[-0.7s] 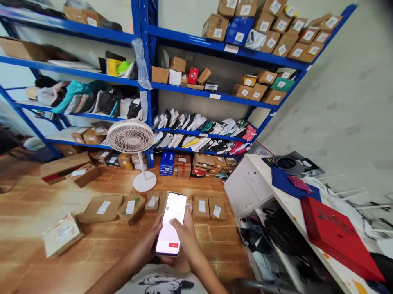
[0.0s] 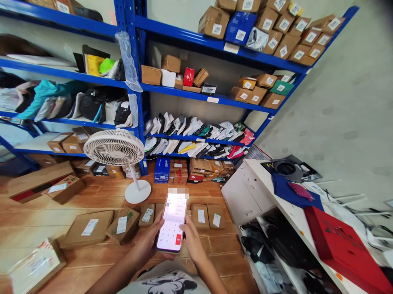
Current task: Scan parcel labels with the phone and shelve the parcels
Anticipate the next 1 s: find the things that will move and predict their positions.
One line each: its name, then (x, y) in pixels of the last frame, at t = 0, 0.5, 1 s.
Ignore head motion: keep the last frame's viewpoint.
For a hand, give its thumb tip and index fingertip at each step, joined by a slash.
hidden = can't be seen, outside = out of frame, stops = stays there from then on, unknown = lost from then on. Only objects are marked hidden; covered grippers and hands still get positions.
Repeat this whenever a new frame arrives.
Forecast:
left hand: (165, 219)/(166, 206) (168, 218)/(168, 204) (161, 235)/(170, 203)
right hand: (181, 225)/(173, 216) (175, 233)/(174, 211) (181, 223)/(174, 210)

